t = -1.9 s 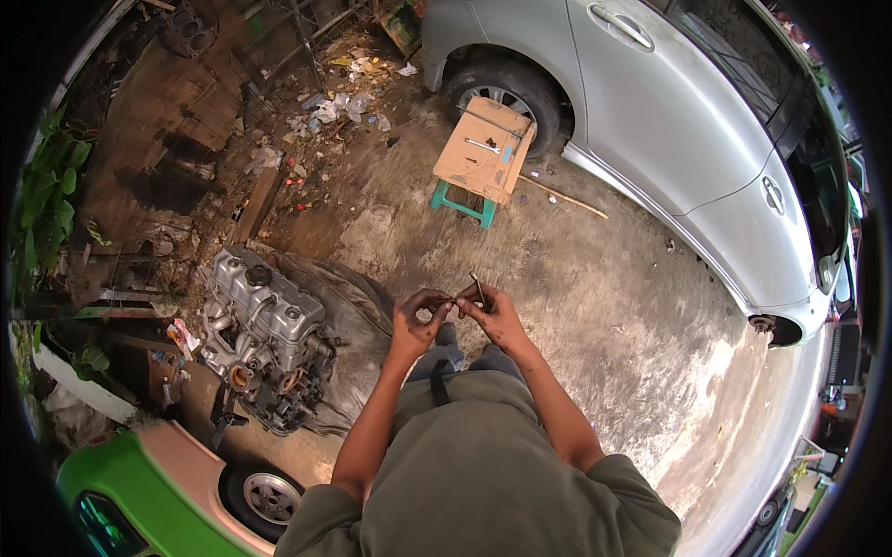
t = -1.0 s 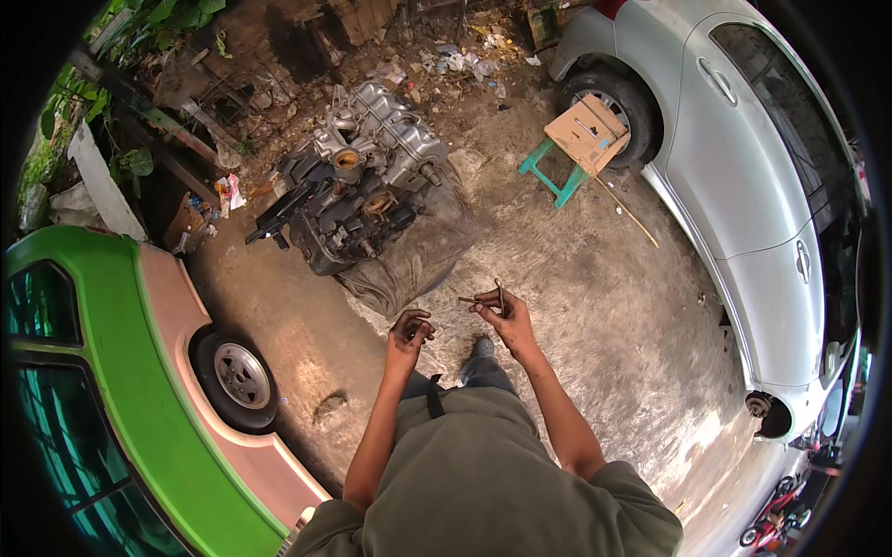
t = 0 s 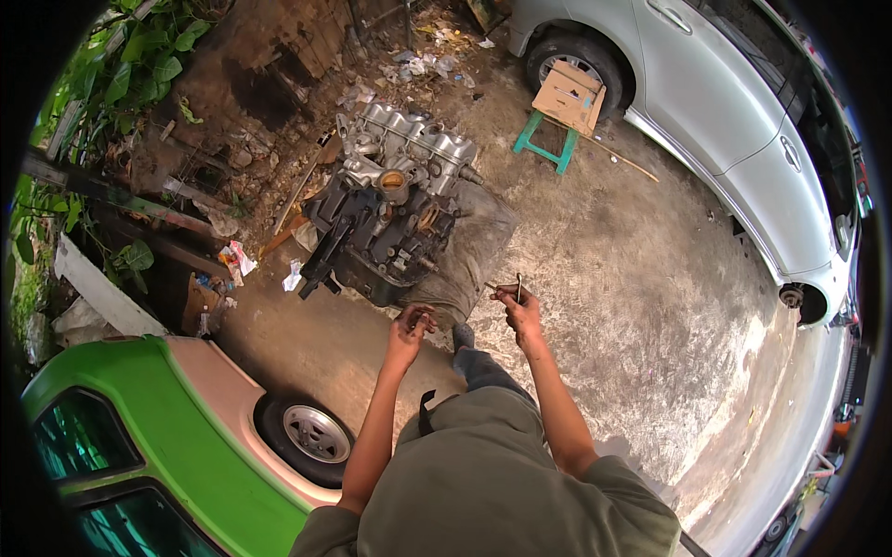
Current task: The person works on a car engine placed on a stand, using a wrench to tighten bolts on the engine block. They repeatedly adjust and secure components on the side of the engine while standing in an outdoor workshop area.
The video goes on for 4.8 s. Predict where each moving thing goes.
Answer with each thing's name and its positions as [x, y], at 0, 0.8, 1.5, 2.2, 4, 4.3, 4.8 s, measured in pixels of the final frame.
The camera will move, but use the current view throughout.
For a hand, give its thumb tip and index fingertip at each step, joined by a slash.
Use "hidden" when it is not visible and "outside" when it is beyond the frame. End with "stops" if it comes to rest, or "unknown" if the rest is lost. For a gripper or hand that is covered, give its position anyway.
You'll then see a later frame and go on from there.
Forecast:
small metal wrench: [519, 288] [483, 262] [469, 260] stops
long dark bolt: [495, 287] [465, 264] [453, 259] stops
left hand: [427, 312]/[431, 311] [413, 253]/[416, 236] [420, 250]/[427, 224] [421, 250]/[425, 230] stops
right hand: [501, 295]/[499, 290] [465, 264]/[466, 263] [451, 258]/[455, 257] [453, 256]/[455, 259] stops

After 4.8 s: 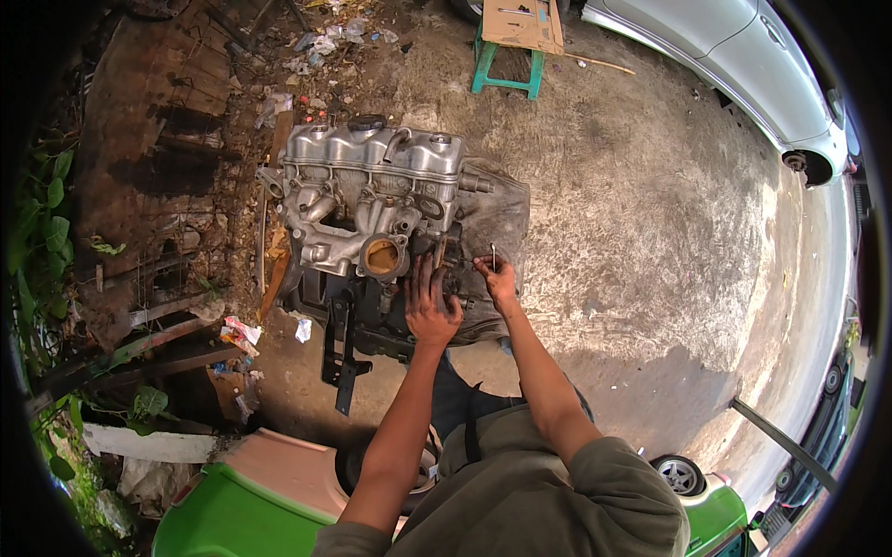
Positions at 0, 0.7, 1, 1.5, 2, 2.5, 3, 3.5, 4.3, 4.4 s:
small metal wrench: [493, 259] [488, 256] [496, 264] [481, 272] [480, 272] [479, 272] [479, 272] [481, 273] [493, 266] [493, 266]
right hand: [477, 256]/[476, 261] [474, 252]/[475, 260] [493, 265]/[486, 268] [478, 283]/[479, 274] [474, 282]/[477, 273] [477, 279]/[478, 269] [479, 279]/[479, 267] [481, 275]/[481, 262] [486, 256]/[476, 266] [486, 256]/[477, 266]

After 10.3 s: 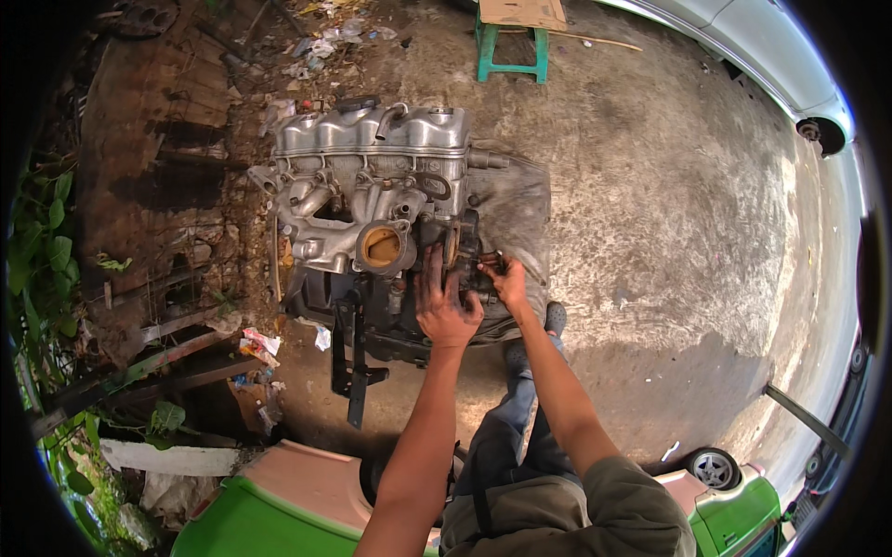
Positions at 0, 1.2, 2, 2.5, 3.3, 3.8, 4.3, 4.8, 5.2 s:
small metal wrench: [499, 262] [496, 275] [493, 278] [488, 280] [492, 268] [490, 261] [496, 264] [490, 268] [486, 273]
right hand: [478, 267]/[482, 259] [489, 273]/[489, 264] [483, 276]/[485, 266] [486, 273]/[483, 269] [496, 267]/[498, 263] [489, 263]/[491, 258] [494, 263]/[494, 257] [490, 272]/[487, 265] [484, 270]/[485, 266]

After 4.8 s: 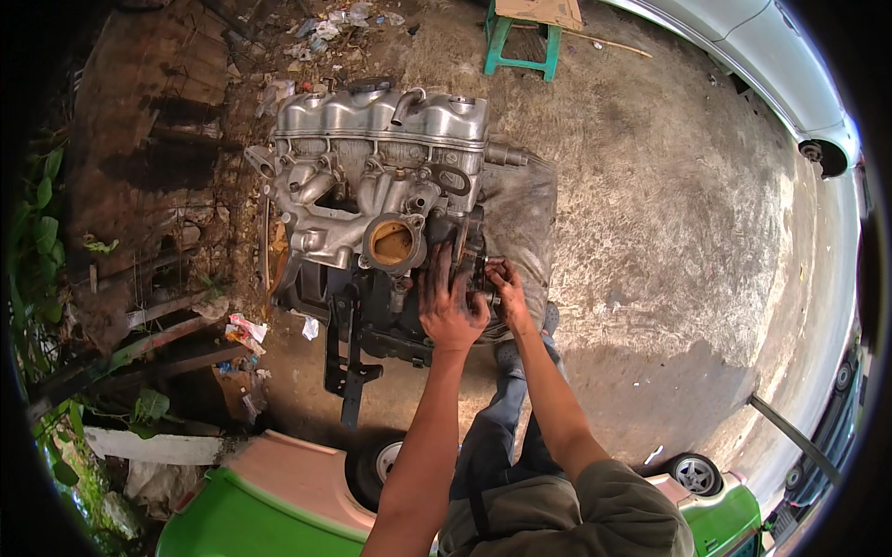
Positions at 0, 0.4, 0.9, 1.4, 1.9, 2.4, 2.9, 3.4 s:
right hand: [492, 270]/[488, 262] [486, 268]/[487, 263] [489, 263]/[486, 266] [490, 268]/[490, 265] [483, 269]/[484, 260] [486, 264]/[490, 257] [484, 254]/[487, 262] [485, 261]/[488, 263]

